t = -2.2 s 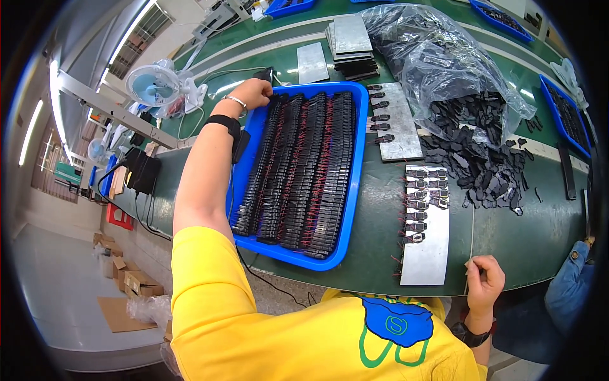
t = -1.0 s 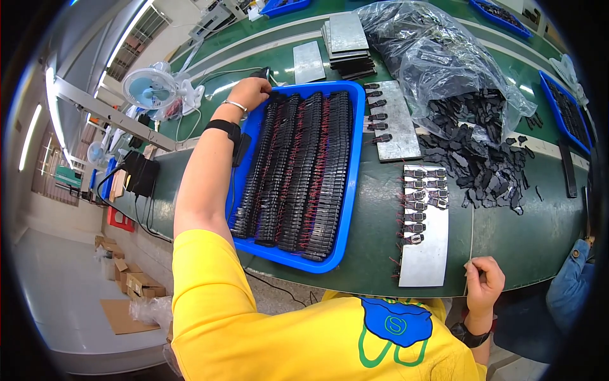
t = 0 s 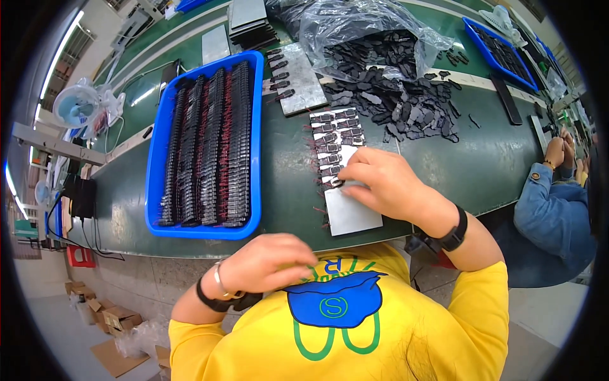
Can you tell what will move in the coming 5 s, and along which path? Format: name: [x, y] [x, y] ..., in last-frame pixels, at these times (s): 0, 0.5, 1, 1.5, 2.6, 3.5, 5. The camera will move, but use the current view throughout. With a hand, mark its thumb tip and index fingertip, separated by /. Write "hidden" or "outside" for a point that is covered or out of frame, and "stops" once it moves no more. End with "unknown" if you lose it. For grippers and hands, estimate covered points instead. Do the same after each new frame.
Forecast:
small black speaker module with wires: [336, 183] [340, 206] [349, 225] [358, 227] [351, 226] [356, 228] [347, 222]
left hand: [308, 276]/[312, 266] [320, 226]/[323, 215] [337, 220]/[342, 214] [341, 231]/[347, 223] [334, 223]/[336, 213] [347, 221]/[351, 220] [326, 215]/[330, 221]
right hand: [349, 188]/[345, 175] [352, 210]/[351, 200] [351, 232]/[354, 217] [358, 232]/[359, 219] unknown

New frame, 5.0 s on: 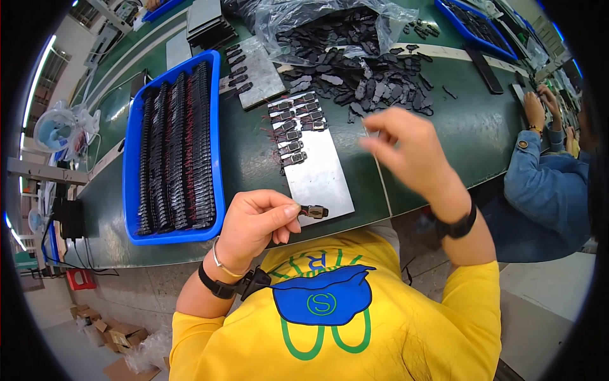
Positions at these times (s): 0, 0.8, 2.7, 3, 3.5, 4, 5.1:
small black speaker module with wires: [315, 211] [310, 221] [306, 227] [308, 229] [315, 220] [318, 217] [314, 222]
flat black plastic cover: hidden hidden hidden [400, 187] [400, 179] [356, 213] [322, 222]
handful of black plastic covers: hidden [383, 91] [378, 142] stops
left hand: [293, 205]/[299, 211] [290, 216]/[296, 219] [285, 222]/[290, 222] [287, 222]/[293, 224] [295, 214]/[300, 220] [297, 209]/[305, 217] [303, 215]/[314, 221]
right hand: [362, 149]/[365, 127] [386, 94]/[379, 75] [419, 187]/[420, 180] [407, 195]/[409, 182] [407, 185]/[409, 175] [367, 217]/[362, 199] [338, 230]/[328, 213]

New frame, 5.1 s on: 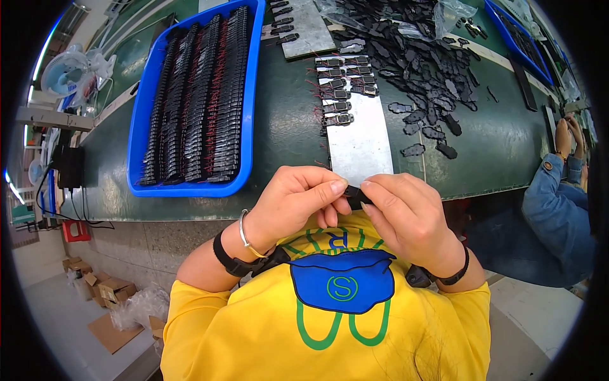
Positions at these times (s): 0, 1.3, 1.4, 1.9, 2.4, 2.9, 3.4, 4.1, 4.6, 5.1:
small black speaker module with wires: [349, 193] [350, 206] [352, 207] [354, 216] [356, 221] [365, 235] [361, 223] [345, 204] [342, 199] [357, 181]
flat black plastic cover: [358, 194] [351, 204] [353, 204] [354, 214] [357, 219] [365, 234] [362, 221] [346, 202] [343, 203] [323, 204]
left hand: [338, 183]/[348, 192] [338, 212]/[339, 199] [340, 213]/[340, 200] [345, 223]/[347, 209] [348, 228]/[357, 212] [354, 238]/[365, 228] [348, 229]/[358, 217] [337, 210]/[345, 192] [336, 191]/[342, 161] [333, 185]/[351, 157]
right hand: [373, 206]/[370, 186] [360, 217]/[363, 198] [361, 217]/[365, 200] [363, 220]/[370, 210] [368, 226]/[374, 215] [369, 237]/[376, 227] [363, 230]/[373, 216] [351, 222]/[358, 204] [356, 205]/[354, 192] [370, 184]/[361, 182]

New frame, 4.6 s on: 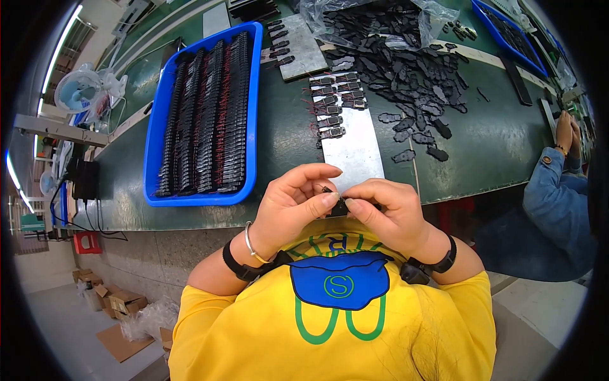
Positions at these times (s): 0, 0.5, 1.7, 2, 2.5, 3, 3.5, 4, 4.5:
small black speaker module with wires: [337, 204] [350, 187] [341, 189] [342, 190] [346, 206] [346, 212] [346, 212] [346, 203] [351, 199]
flat black plastic cover: [338, 208] [319, 208] [315, 197] [315, 199] hidden hidden hidden hidden hidden
left hand: [330, 197]/[336, 170] [327, 191]/[344, 166] [340, 198]/[341, 191] [340, 200]/[342, 193] [339, 214]/[343, 203] [341, 218]/[346, 208] [340, 221]/[344, 211] [340, 213]/[345, 201] [336, 208]/[341, 200]
right hand: [350, 208]/[348, 197] [361, 189]/[354, 188] [357, 196]/[357, 188] [359, 196]/[359, 188] [360, 210]/[358, 204] [360, 217]/[359, 211] [361, 217]/[359, 212] [356, 219]/[356, 203] [361, 212]/[363, 199]

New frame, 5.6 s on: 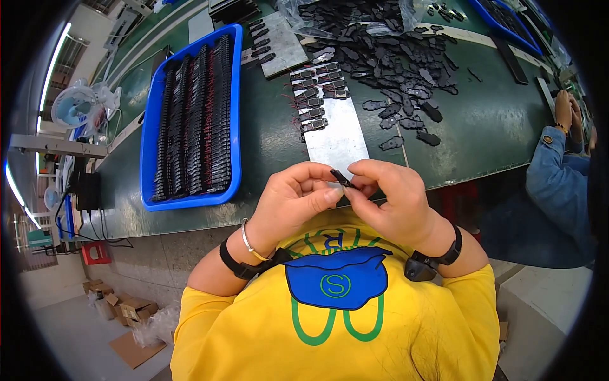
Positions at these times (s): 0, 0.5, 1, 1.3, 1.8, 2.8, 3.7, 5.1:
small black speaker module with wires: [341, 179] [340, 185] [341, 192] [339, 183] [331, 171] [329, 150] [339, 178] [345, 179]
flat black plastic cover: hidden hidden hidden hidden hidden hidden [377, 172] [356, 200]
left hand: [332, 190]/[334, 176] [334, 188]/[335, 182] [328, 191]/[330, 170] [321, 176]/[330, 172] [303, 153]/[313, 152] [298, 136]/[313, 133] [324, 165]/[332, 164] [320, 164]/[327, 162]
right hand: [352, 190]/[353, 168] [349, 194]/[352, 173] [352, 207]/[350, 174] [350, 197]/[348, 164] [355, 174]/[356, 150] [344, 163]/[347, 154] [374, 185]/[373, 163] [358, 208]/[357, 189]

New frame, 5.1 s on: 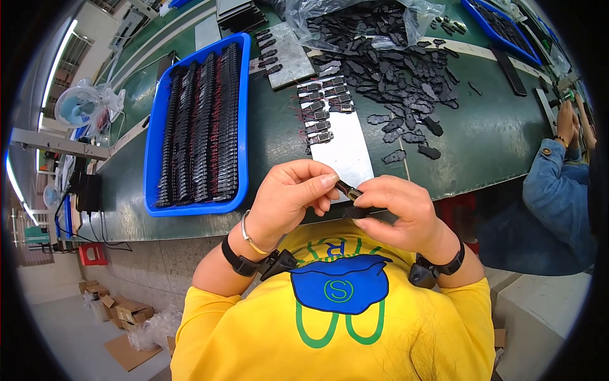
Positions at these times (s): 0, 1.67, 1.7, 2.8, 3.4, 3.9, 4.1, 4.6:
small black speaker module with wires: [349, 190] [345, 203] [344, 204] [340, 215] [345, 227] [347, 222] [346, 218] [340, 216]
flat black plastic cover: [360, 211] [346, 201] [345, 202] [340, 214] [346, 226] [347, 221] [346, 217] [340, 214]
left hand: [326, 176]/[333, 174] [328, 206]/[324, 194] [327, 207]/[323, 195] [333, 223]/[334, 207] [339, 231]/[343, 220] [338, 225]/[339, 215] [334, 223]/[334, 213] [329, 221]/[330, 208]
right hand: [362, 219]/[362, 201] [353, 212]/[358, 188] [352, 216]/[356, 191] [347, 225]/[352, 210] [351, 233]/[354, 222] [347, 229]/[352, 215] [348, 229]/[352, 212] [349, 225]/[354, 210]

